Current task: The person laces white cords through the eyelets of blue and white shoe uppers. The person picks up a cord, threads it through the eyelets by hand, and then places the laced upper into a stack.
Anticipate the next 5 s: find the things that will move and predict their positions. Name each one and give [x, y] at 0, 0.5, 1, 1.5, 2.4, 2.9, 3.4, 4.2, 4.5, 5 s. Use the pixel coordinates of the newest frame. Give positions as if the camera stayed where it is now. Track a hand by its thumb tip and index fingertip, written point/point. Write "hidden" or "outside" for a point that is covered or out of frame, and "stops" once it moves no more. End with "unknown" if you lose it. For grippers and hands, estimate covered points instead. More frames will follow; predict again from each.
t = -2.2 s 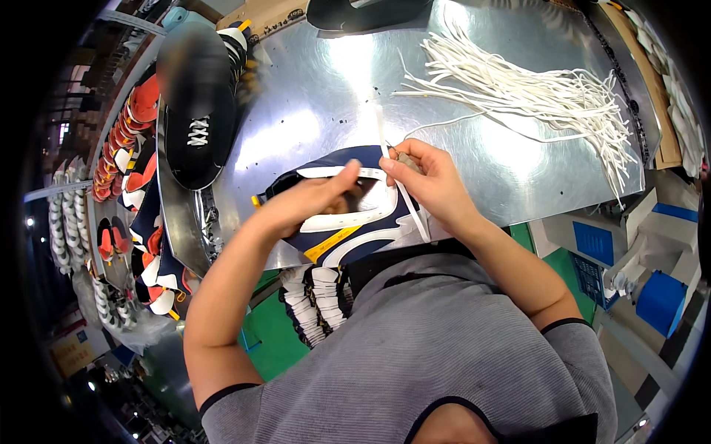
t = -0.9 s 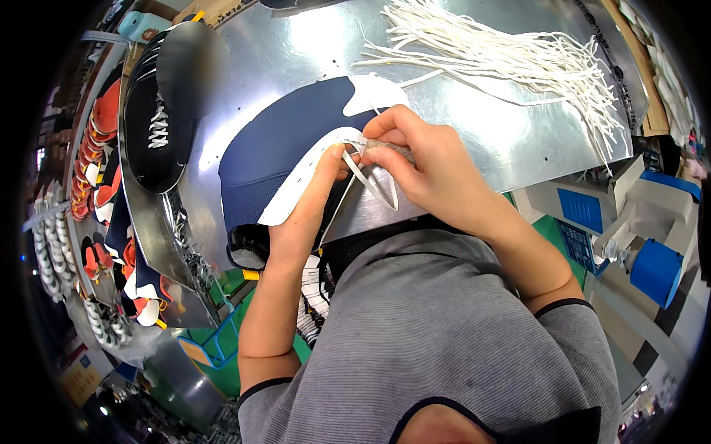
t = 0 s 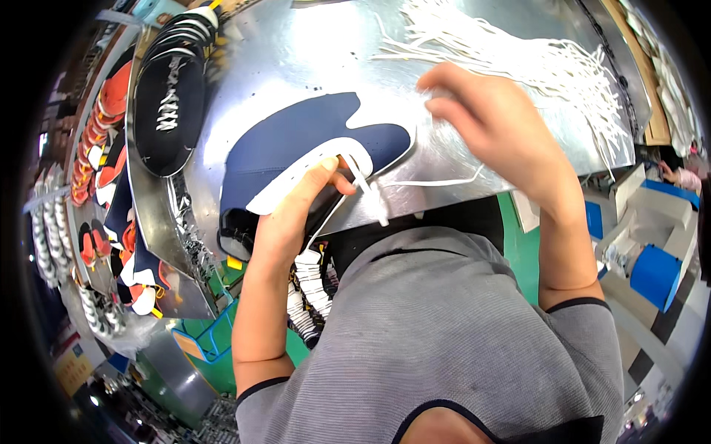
blue and white shoe upper: [311, 166] [316, 145] [310, 120] [299, 65] [344, 131] [347, 136] [340, 144] [336, 155] [342, 155] [365, 128]
white lacing cord: [380, 200] [373, 174] [356, 129] [399, 156] [380, 97] [382, 100] [403, 190] [389, 200] [383, 189] [305, 150]
lacing awl with wrapped handle: [407, 101] [408, 86] [389, 136] [490, 248] [420, 151] [393, 146] [522, 98] [437, 111] [445, 117] [477, 113]
left hand: [335, 159]/[348, 156] [321, 154]/[321, 142] [339, 154]/[332, 141] [292, 99]/[280, 81] [366, 136]/[352, 142] [368, 160]/[367, 139] [350, 181]/[358, 173] [374, 176]/[374, 180] [344, 160]/[343, 157] [178, 169]/[174, 161]
right hand: [420, 119]/[417, 89] [370, 109]/[388, 84] [361, 153]/[366, 156] [477, 248]/[478, 242] [399, 144]/[403, 136] [389, 147]/[398, 142] [487, 114]/[485, 112] [405, 125]/[419, 111] [415, 126]/[426, 114] [446, 112]/[452, 104]

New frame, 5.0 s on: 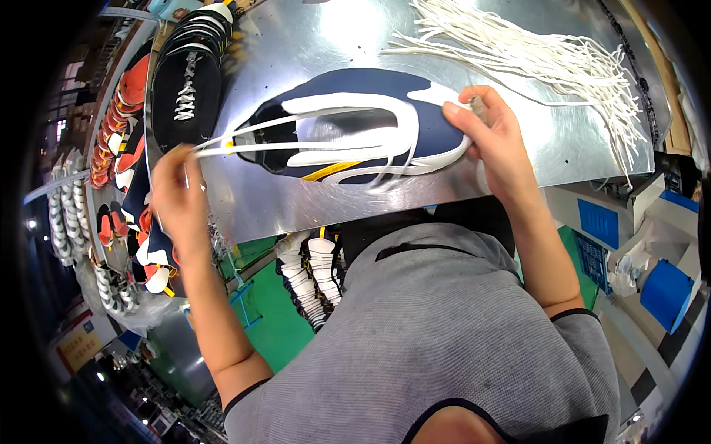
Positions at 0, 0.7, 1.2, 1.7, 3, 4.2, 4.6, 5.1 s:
blue and white shoe upper: [353, 127] [360, 124] [355, 145] [353, 138] [363, 139] [376, 138] [372, 148] [375, 155]
white lacing cord: [311, 145] [386, 155] [401, 149] [400, 165] [395, 146] [401, 137] [415, 155] [411, 155]
lacing awl with wrapped handle: [479, 109] [504, 104] [432, 108] [415, 128] [403, 96] [412, 169] [458, 153] [449, 99]
left hand: [188, 164]/[185, 157] [333, 131]/[335, 119] [355, 129]/[355, 138] [378, 133]/[370, 122] [364, 155]/[364, 138] [388, 173]/[371, 159] [388, 181]/[373, 170] [390, 187]/[379, 175]
right hand: [446, 108]/[454, 100] [471, 101]/[465, 95] [397, 115]/[400, 99] [396, 132]/[408, 115] [401, 104]/[407, 98] [410, 170]/[417, 165] [432, 169]/[436, 162] [421, 115]/[415, 100]

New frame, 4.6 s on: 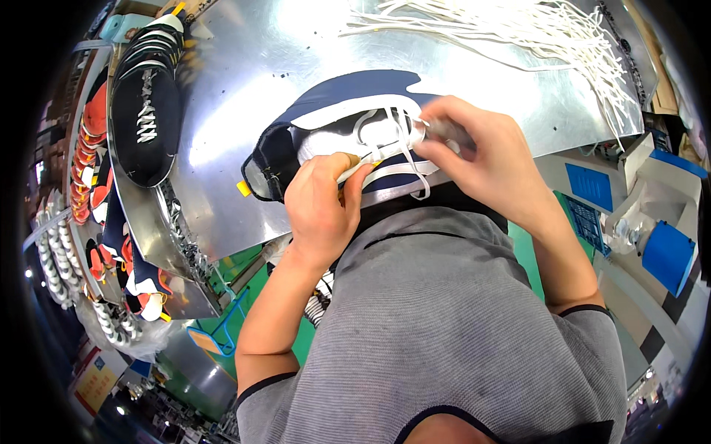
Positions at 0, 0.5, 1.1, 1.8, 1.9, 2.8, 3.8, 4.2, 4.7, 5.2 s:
blue and white shoe upper: [347, 133] [351, 140] [338, 147] [347, 119] [343, 125] [338, 100] [345, 100] [353, 104] [350, 103] [351, 111]
white lacing cord: [394, 135] [389, 136] [378, 154] [354, 144] [360, 144] [388, 114] [384, 91] [397, 85] [387, 92] [397, 116]
lacing awl with wrapped handle: [442, 129] [426, 69] [383, 105] [351, 128] [350, 125] [404, 232] [418, 81] [436, 94] [419, 128] [524, 95]
left hand: [368, 167]/[350, 157] [372, 173]/[357, 162] [357, 140]/[330, 115] [355, 151]/[342, 110] [347, 148]/[332, 106] [357, 130]/[344, 115] [379, 139]/[363, 109] [387, 126]/[362, 119] [389, 129]/[369, 123] [372, 148]/[367, 144]
right hand: [415, 148]/[419, 141] [396, 89]/[387, 74] [358, 119]/[365, 101] [362, 132]/[368, 121] [366, 128]/[371, 116] [413, 211]/[410, 205] [392, 86]/[391, 74] [410, 95]/[423, 71] [413, 126]/[420, 124] [477, 103]/[474, 82]

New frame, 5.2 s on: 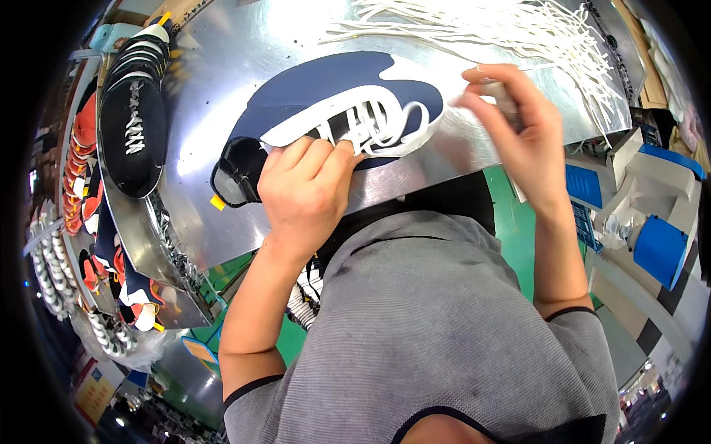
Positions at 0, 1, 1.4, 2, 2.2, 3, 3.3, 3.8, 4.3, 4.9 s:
blue and white shoe upper: [330, 122] [339, 136] [343, 133] [326, 146] [327, 143] [335, 147] [338, 144] [344, 129] [333, 133] [318, 131]
white lacing cord: [375, 124] [376, 138] [388, 134] [368, 151] [371, 151] [357, 146] [372, 140] [345, 146] [356, 132] [340, 127]
lacing awl with wrapped handle: [502, 98] [447, 42] [416, 65] [377, 99] [380, 108] [431, 95] [416, 104] [380, 286] [401, 167] [378, 138]
left hand: [352, 158]/[346, 154] [357, 173]/[344, 134] [360, 175]/[348, 132] [359, 133]/[324, 109] [357, 137]/[329, 107] [333, 144]/[311, 108] [363, 141]/[327, 91] [332, 111]/[314, 89] [333, 175]/[318, 149] [343, 161]/[326, 151]
right hand: [454, 108]/[451, 87] [405, 51]/[403, 45] unknown

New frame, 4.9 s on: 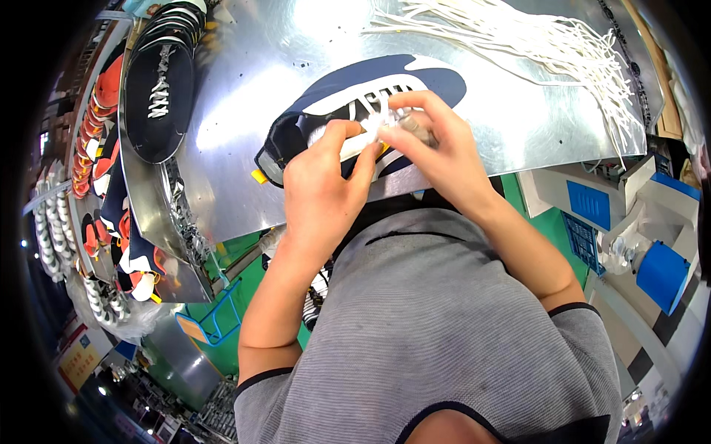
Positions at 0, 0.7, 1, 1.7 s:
blue and white shoe upper: [355, 114] [360, 119] [371, 138] [368, 135]
white lacing cord: [378, 113] [385, 114] [398, 129] [398, 138]
lacing awl with wrapped handle: [413, 129] [424, 93] [428, 78] [432, 85]
left hand: [377, 147]/[360, 135] [375, 160]/[372, 143] [353, 157]/[377, 156] [303, 218]/[272, 192]
right hand: [387, 131]/[387, 123] [398, 149]/[408, 145] [405, 81]/[403, 80] [415, 88]/[415, 80]

